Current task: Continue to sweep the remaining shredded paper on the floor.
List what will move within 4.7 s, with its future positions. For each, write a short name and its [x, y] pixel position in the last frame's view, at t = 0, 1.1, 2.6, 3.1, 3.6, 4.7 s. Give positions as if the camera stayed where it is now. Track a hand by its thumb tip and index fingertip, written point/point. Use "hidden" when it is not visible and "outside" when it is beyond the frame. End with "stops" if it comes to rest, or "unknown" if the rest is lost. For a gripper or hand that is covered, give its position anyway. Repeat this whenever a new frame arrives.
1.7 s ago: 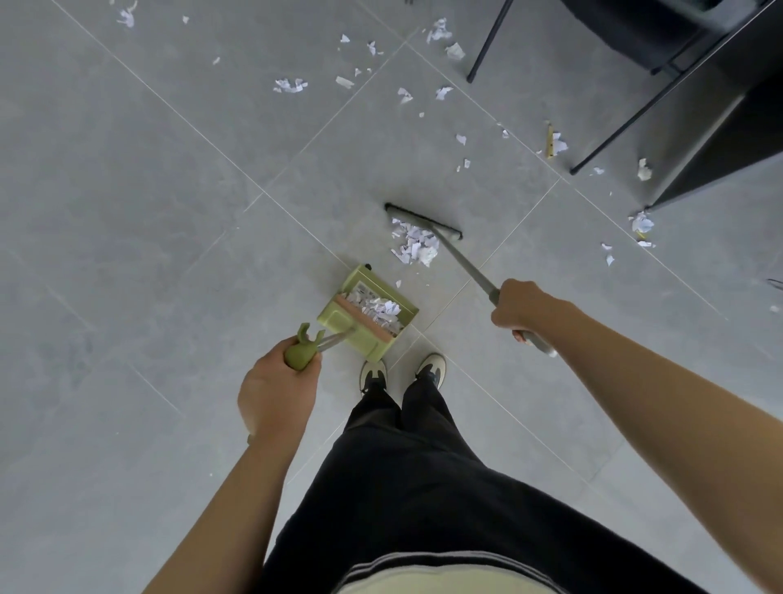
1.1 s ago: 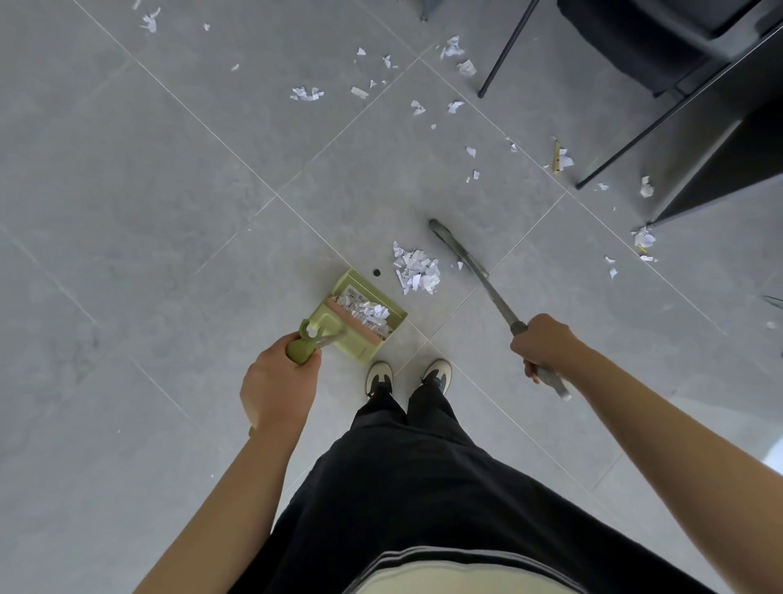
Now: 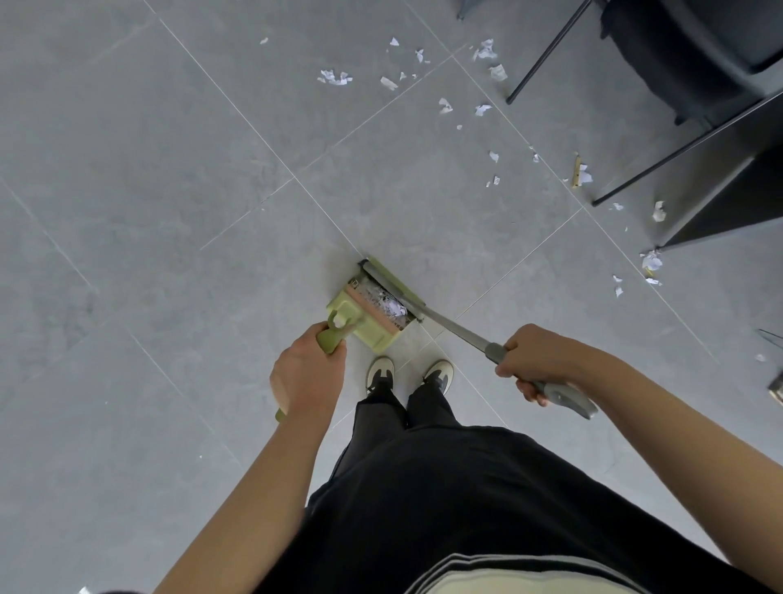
green long-handled dustpan: [372, 312] [383, 312] [701, 250] [727, 202] [726, 170] [730, 133]
gray broom: [438, 318] [449, 323] outside outside outside outside
left hand: [336, 333]/[334, 338] [342, 327]/[342, 333] [649, 251]/[637, 254] [678, 201]/[669, 208] [687, 170]/[672, 176] [694, 153]/[686, 158]
right hand: [509, 372]/[510, 373] [508, 383]/[508, 385] outside outside outside outside

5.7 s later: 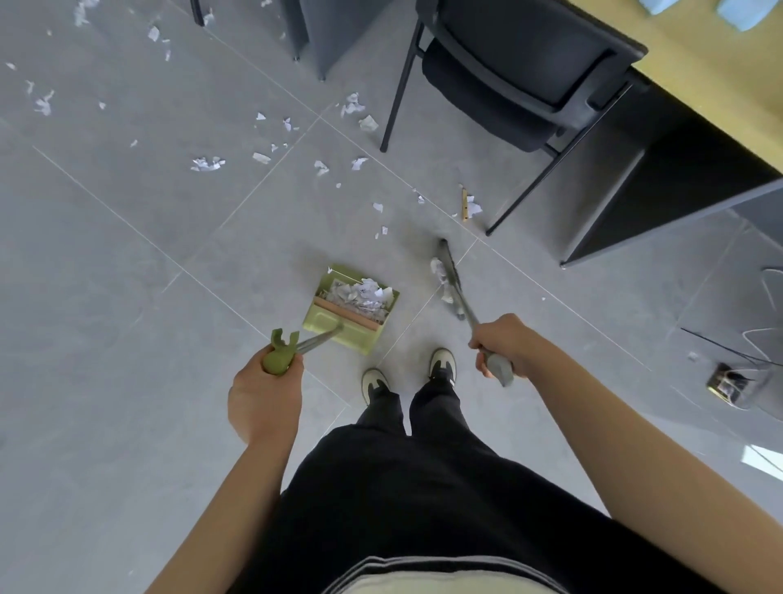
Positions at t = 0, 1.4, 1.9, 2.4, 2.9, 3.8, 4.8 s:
green long-handled dustpan: [350, 312] [345, 315] [298, 315] [289, 265] [283, 219] [119, 331] [71, 320]
gray broom: [464, 304] [510, 313] [394, 275] [441, 186] [454, 142] [226, 257] [161, 236]
left hand: [292, 349]/[292, 360] [280, 355]/[279, 369] [241, 359]/[241, 375] [232, 315]/[233, 326] [226, 282]/[225, 291] [70, 410]/[71, 422] [26, 398]/[27, 407]
right hand: [479, 349]/[478, 346] [509, 352]/[509, 345] [414, 295]/[421, 290] [448, 216]/[452, 206] [466, 170]/[463, 164] [243, 276]/[234, 267] [183, 248]/[177, 234]

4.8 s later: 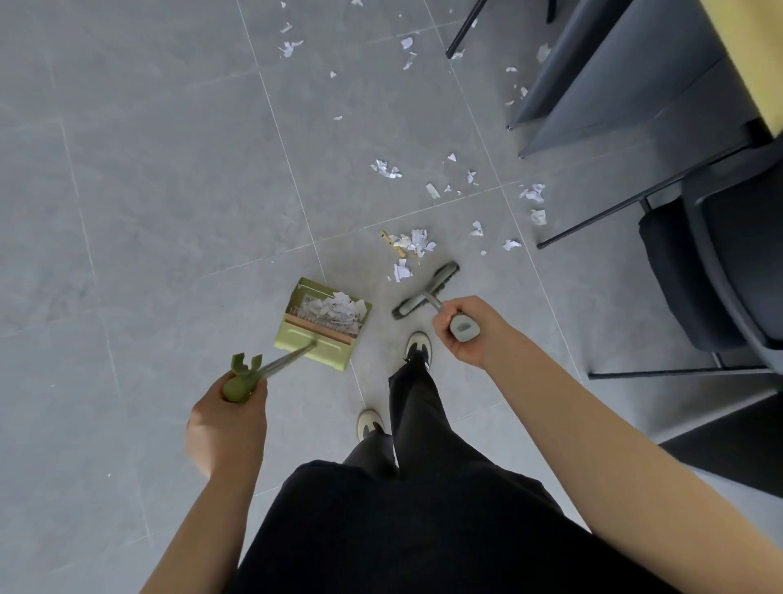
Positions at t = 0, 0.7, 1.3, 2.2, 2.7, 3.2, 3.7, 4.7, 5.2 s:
green long-handled dustpan: [322, 326] [389, 240] [405, 208] [310, 154] [326, 125] [389, 88] [397, 71] [228, 109] [198, 145]
gray broom: [432, 298] [544, 209] [555, 210] [413, 180] [509, 118] [588, 93] [567, 92] [349, 157] [343, 169]
left hand: [256, 377]/[256, 389] [323, 278]/[321, 282] [341, 251]/[339, 258] [253, 188]/[255, 196] [270, 159]/[271, 164] [330, 118]/[330, 120] [337, 95]/[333, 95] [173, 131]/[169, 139] [138, 168]/[132, 172]
right hand: [443, 318]/[449, 306] [555, 217]/[565, 207] [568, 240]/[569, 236] [444, 200]/[446, 203] [524, 146]/[534, 133] [599, 112]/[603, 100] [570, 121]/[572, 112] [348, 195]/[344, 187] [352, 203]/[354, 206]

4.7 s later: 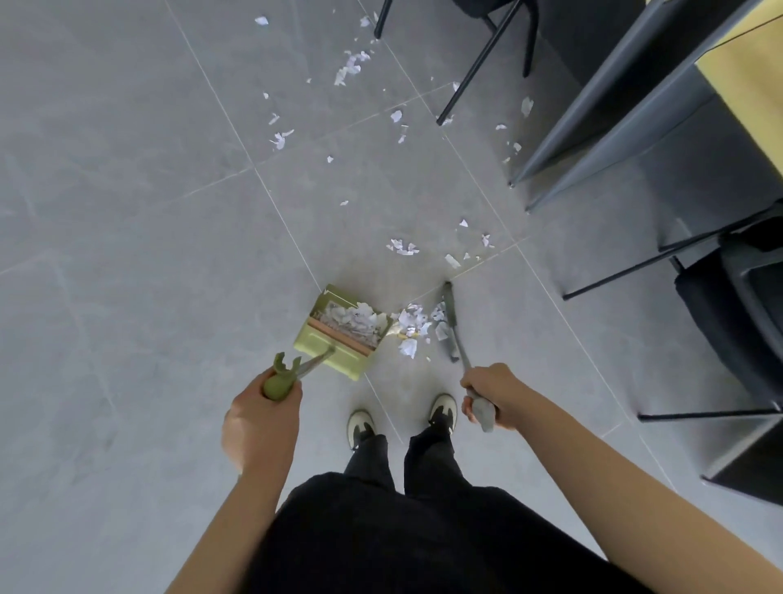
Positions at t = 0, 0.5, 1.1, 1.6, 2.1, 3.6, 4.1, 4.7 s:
green long-handled dustpan: [340, 336] [315, 382] [349, 382] [358, 380] [369, 365] [341, 320] [354, 260] [401, 206]
gray broom: [460, 347] [456, 359] [474, 340] [495, 348] [433, 389] [437, 336] [490, 274] [560, 206]
left hand: [289, 376]/[291, 392] [260, 427]/[262, 441] [288, 408]/[288, 418] [295, 401]/[294, 409] [332, 379]/[333, 380] [296, 349]/[297, 366] [302, 293]/[303, 307] [338, 239]/[337, 249]
right hand: [468, 389]/[467, 385] [478, 400]/[479, 401] [509, 376]/[508, 368] [525, 401]/[528, 406] [492, 446]/[487, 446] [499, 394]/[499, 397] [524, 313]/[525, 314] [576, 236]/[578, 224]

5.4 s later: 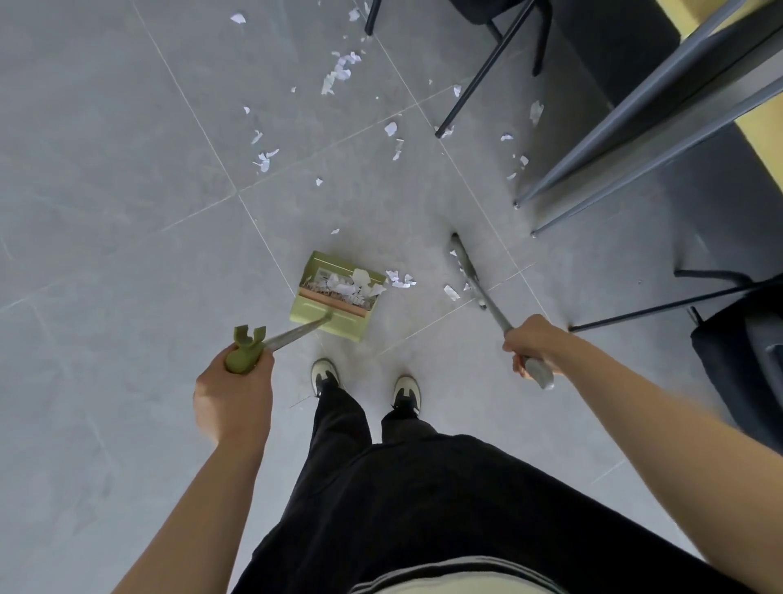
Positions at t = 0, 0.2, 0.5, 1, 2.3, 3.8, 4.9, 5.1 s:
green long-handled dustpan: [336, 300] [298, 289] [254, 274] [209, 259] [278, 166] [328, 31] outside outside
gray broom: [487, 301] [446, 300] [434, 292] [360, 307] [466, 166] [455, 61] [559, 8] [560, 10]
left hand: [260, 350]/[255, 352] [223, 333]/[219, 340] [181, 312]/[178, 321] [127, 301]/[123, 313] [196, 200]/[192, 215] [261, 49]/[257, 58] [365, 11]/[355, 21] [369, 8]/[361, 17]
right hand: [513, 350]/[515, 349] [485, 351]/[485, 348] [466, 337]/[465, 333] [367, 330]/[363, 318] [477, 194]/[486, 184] [481, 78]/[484, 71] [563, 36]/[562, 26] [548, 44]/[551, 36]

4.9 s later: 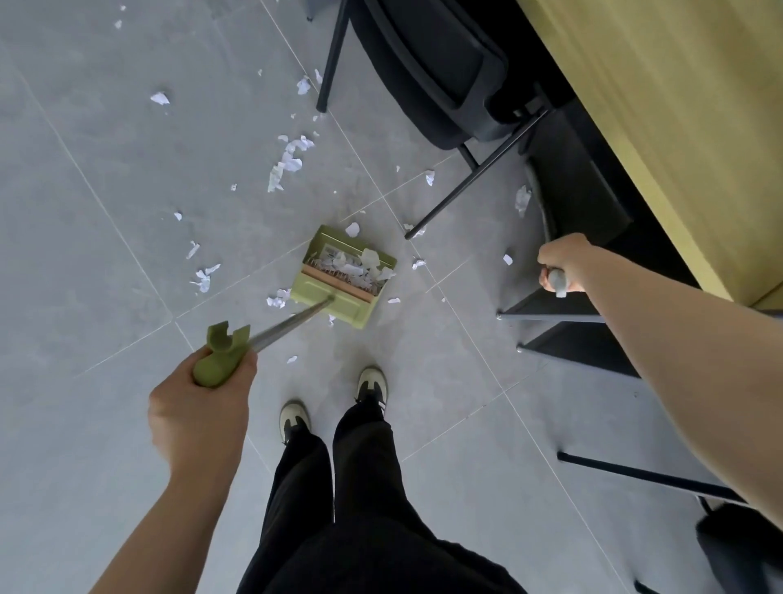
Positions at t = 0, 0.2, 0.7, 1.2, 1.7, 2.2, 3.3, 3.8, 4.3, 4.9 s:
green long-handled dustpan: [343, 279] [346, 280] [288, 330] [96, 452] outside outside outside outside outside outside
gray broom: [546, 228] [546, 236] [474, 322] [317, 426] [135, 483] [201, 368] [125, 475] [175, 465] [70, 568] [95, 551]
left hand: [248, 350]/[234, 364] [252, 350]/[240, 365] [187, 406]/[180, 414] outside outside outside outside outside outside outside
right hand: [551, 262]/[550, 258] [530, 274]/[534, 272] [472, 385]/[465, 397] [324, 501]/[322, 505] [171, 544]/[166, 537] [227, 426]/[228, 433] [215, 537]/[213, 544] [219, 529]/[231, 527] outside outside

